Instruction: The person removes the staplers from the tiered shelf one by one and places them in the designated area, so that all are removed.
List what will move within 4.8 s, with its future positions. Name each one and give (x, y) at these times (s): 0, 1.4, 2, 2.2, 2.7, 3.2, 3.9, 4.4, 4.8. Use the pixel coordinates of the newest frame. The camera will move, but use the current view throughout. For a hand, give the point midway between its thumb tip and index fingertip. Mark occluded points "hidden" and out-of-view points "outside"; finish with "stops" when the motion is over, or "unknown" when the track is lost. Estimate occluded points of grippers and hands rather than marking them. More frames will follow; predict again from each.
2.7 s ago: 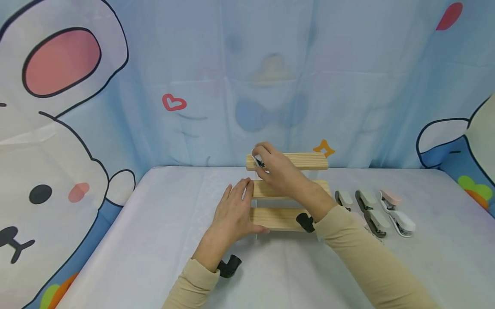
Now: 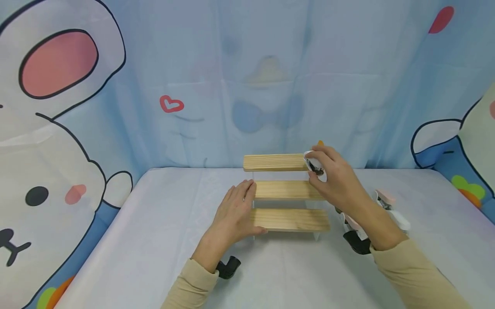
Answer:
white mini stapler: (316, 167) (341, 190) (351, 198) (358, 202) (367, 211) (370, 219) (373, 237) (368, 244) (364, 250)
right hand: (321, 165) (347, 183) (355, 192) (360, 197) (366, 203) (366, 213) (368, 232) (367, 243) (364, 247)

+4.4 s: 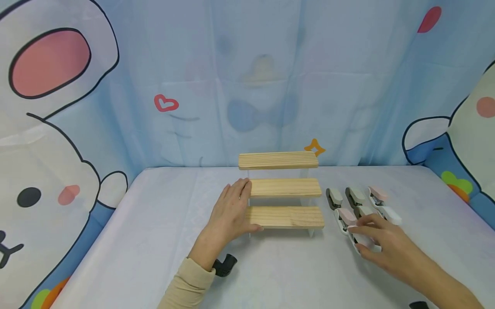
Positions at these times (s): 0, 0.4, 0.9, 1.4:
white mini stapler: (361, 239) (357, 245) (356, 248) hidden

